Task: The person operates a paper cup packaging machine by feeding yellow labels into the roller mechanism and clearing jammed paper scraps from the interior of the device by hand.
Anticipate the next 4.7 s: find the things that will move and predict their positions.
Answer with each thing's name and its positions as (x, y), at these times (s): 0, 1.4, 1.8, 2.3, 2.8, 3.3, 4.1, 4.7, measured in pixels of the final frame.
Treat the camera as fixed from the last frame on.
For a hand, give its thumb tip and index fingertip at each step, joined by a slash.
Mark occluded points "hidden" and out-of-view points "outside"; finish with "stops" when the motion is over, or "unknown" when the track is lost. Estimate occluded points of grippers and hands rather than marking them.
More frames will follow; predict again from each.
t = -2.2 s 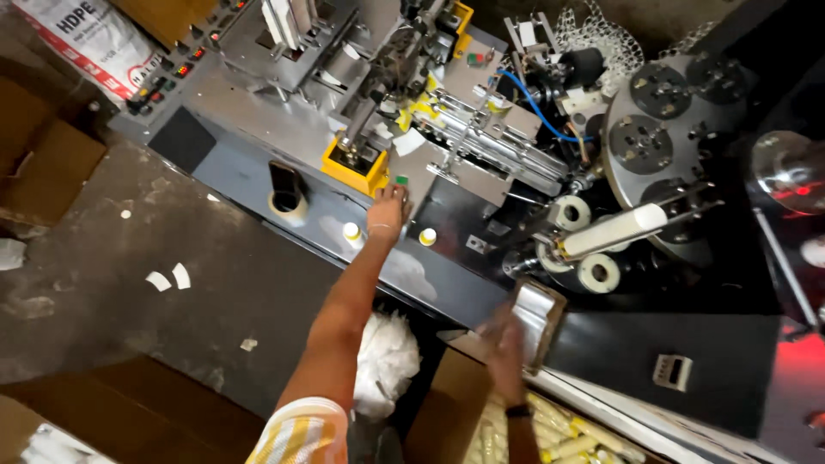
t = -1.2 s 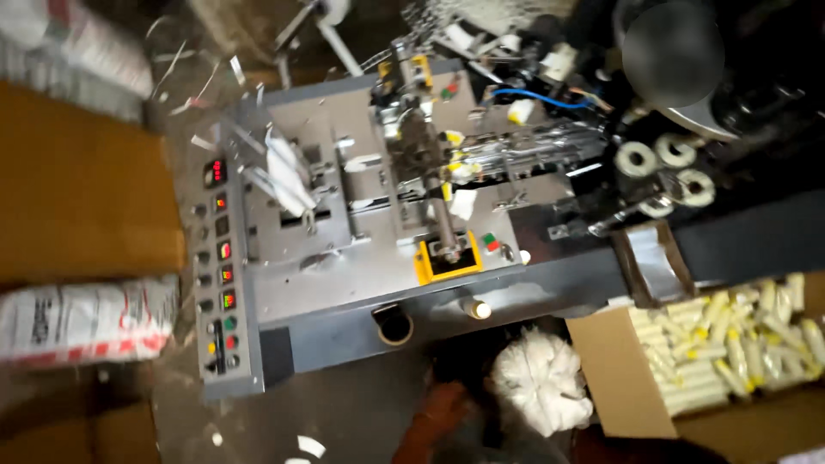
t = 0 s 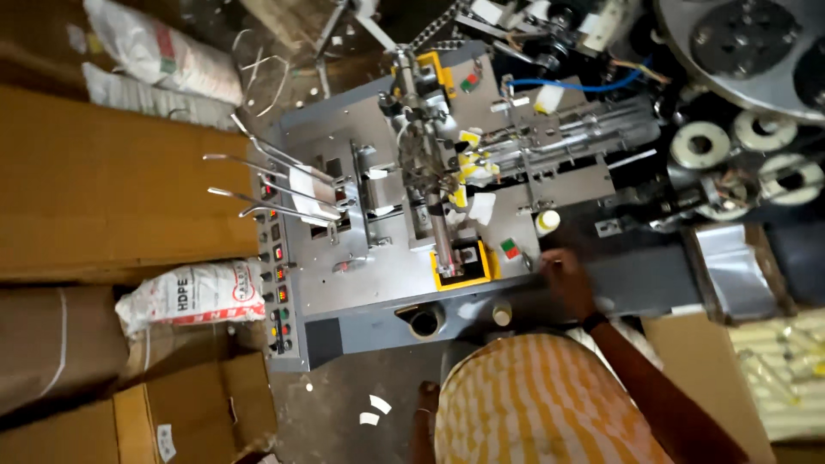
bunch of yellow and white paper scraps: (482, 208) (499, 203) (468, 240) (463, 256) (468, 240) (452, 235) (453, 231) (471, 221)
left hand: (440, 387)/(441, 376) (412, 271)/(398, 258) (456, 241)/(452, 230) (448, 236)/(447, 236) (459, 221)/(447, 223) (454, 217)/(448, 221) (462, 218)/(448, 210) (473, 225)/(460, 214)
right hand: (543, 262)/(547, 254) (481, 209)/(484, 209) (469, 235)/(459, 220) (452, 182)/(451, 188) (477, 232)/(470, 227) (469, 187)/(471, 162) (476, 196)/(480, 185) (476, 222)/(470, 198)

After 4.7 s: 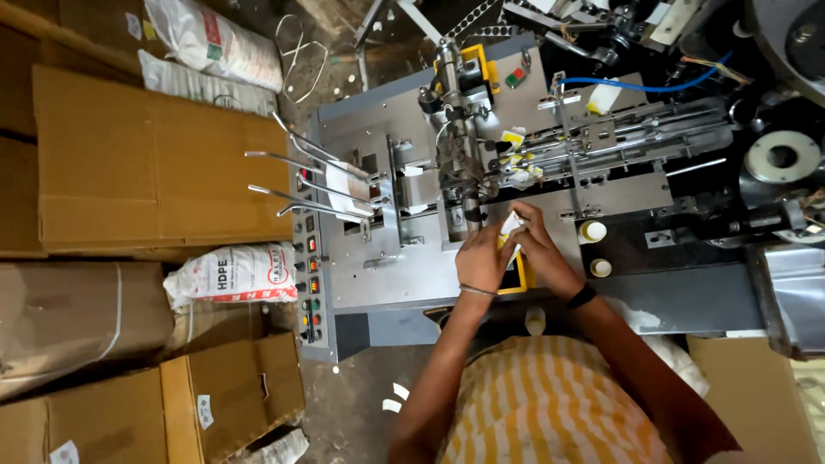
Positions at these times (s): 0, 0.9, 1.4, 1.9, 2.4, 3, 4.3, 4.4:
bunch of yellow and white paper scraps: (511, 233) (503, 238) (518, 251) (478, 243) (499, 236) (497, 237) (509, 239) (505, 244)
left hand: (514, 240)/(500, 227) (512, 238)/(496, 235) (526, 243)/(517, 233) (487, 244)/(481, 232) (498, 245)/(493, 227) (499, 243)/(493, 222) (512, 249)/(503, 235) (512, 248)/(500, 235)
right hand: (516, 235)/(512, 210) (480, 203)/(482, 202) (534, 259)/(528, 242) (512, 234)/(526, 218) (524, 192)/(518, 178) (523, 182)/(520, 180) (531, 223)/(525, 216) (536, 206)/(528, 200)

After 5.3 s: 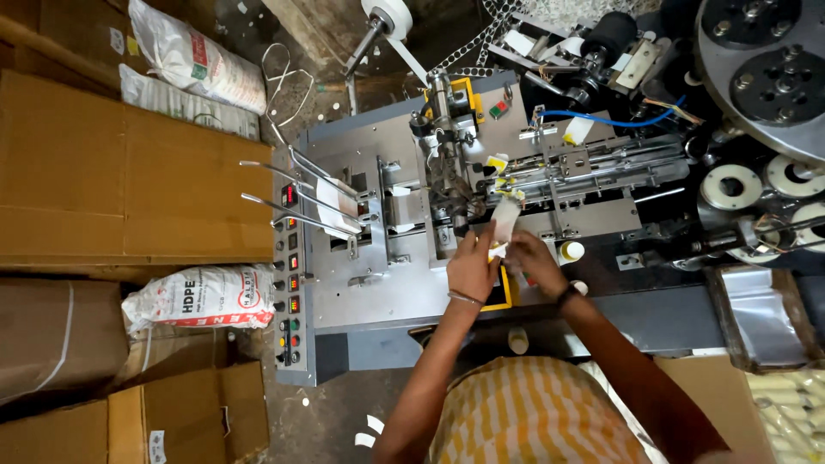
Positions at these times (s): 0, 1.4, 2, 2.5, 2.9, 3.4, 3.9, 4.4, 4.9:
left hand: (499, 258)/(492, 223) (496, 265)/(488, 243) (496, 265)/(493, 243) (494, 264)/(486, 246) stops
right hand: (512, 247)/(506, 242) (507, 199)/(519, 189) (510, 233)/(507, 225) (506, 201)/(517, 199) (511, 207)/(510, 203) (510, 215)/(512, 196) (498, 201)/(500, 182) (502, 197)/(496, 184) (500, 202)/(508, 179)

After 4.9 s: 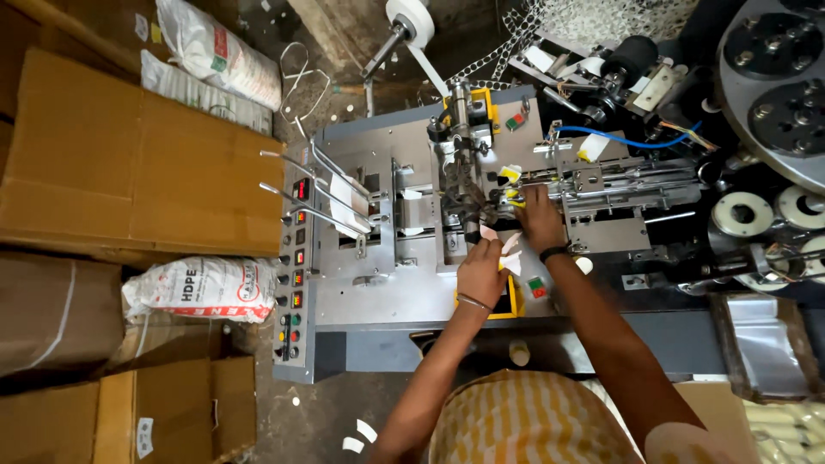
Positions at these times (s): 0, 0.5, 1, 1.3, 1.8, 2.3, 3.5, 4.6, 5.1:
crumpled yellow and white paper scrap: (511, 173) (511, 173) (511, 173) (511, 173) (511, 173) (511, 173) (531, 162) hidden hidden
right hand: (514, 210)/(524, 188) (514, 208)/(540, 185) (524, 205)/(538, 179) (529, 215)/(541, 179) (517, 209)/(526, 211) (518, 212)/(528, 212) (534, 160)/(533, 156) (545, 173)/(540, 163) (522, 211)/(512, 208)

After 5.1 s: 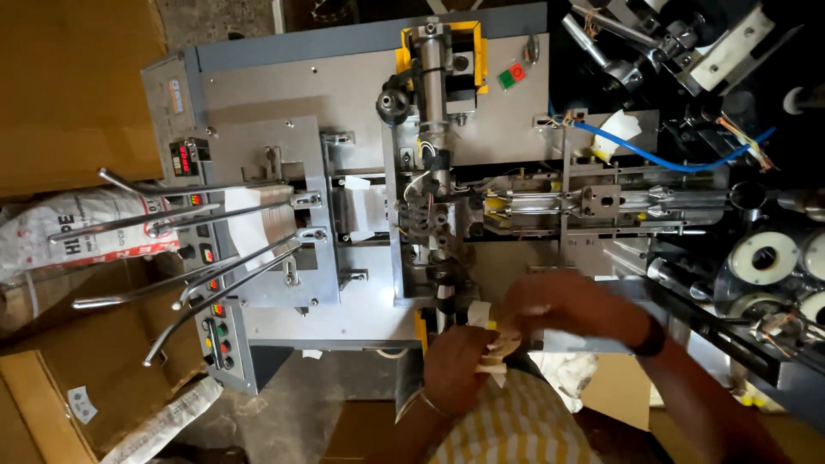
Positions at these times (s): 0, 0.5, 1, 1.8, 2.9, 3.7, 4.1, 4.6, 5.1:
bunch of yellow and white paper scraps: (492, 343) (497, 341) (495, 339) (496, 342) (484, 357) (487, 349) (489, 352) stops
white and yellow paper cup blank: (615, 134) (615, 134) (615, 134) (615, 134) (615, 134) (615, 134) (615, 134) (642, 112) (622, 111)
left hand: (494, 363)/(493, 335) (490, 364)/(493, 338) (487, 369)/(492, 337) (488, 375)/(489, 343) (481, 375)/(479, 356) (481, 364)/(485, 347) (484, 365)/(480, 317) (481, 367)/(490, 346) (487, 369)/(491, 347)
right hand: (523, 325)/(508, 320) (542, 150)/(535, 145) (529, 152)/(522, 144) (558, 184)/(546, 176) (537, 190)/(540, 183) (590, 183)/(595, 172) (511, 343)/(495, 321) (685, 148)/(686, 139) (647, 169)/(650, 157)

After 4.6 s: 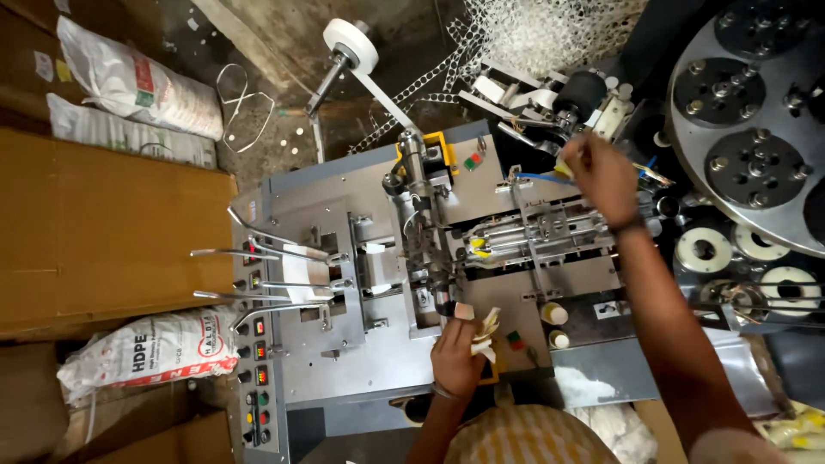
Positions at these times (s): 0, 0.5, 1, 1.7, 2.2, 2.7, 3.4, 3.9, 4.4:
white and yellow paper cup blank: (566, 165) (561, 173) (500, 268) (487, 329) hidden hidden hidden hidden hidden
torn yellow paper scrap: (478, 245) (478, 245) (478, 245) (478, 245) (477, 244) (479, 245) (473, 228) (478, 222) hidden
right hand: (567, 158)/(568, 155) (568, 188)/(569, 182) (501, 246)/(495, 243) (483, 225)/(484, 223) (482, 231)/(469, 229) (481, 234)/(474, 233) (470, 219)/(471, 213) (473, 226)/(471, 224) (476, 225)/(469, 220)

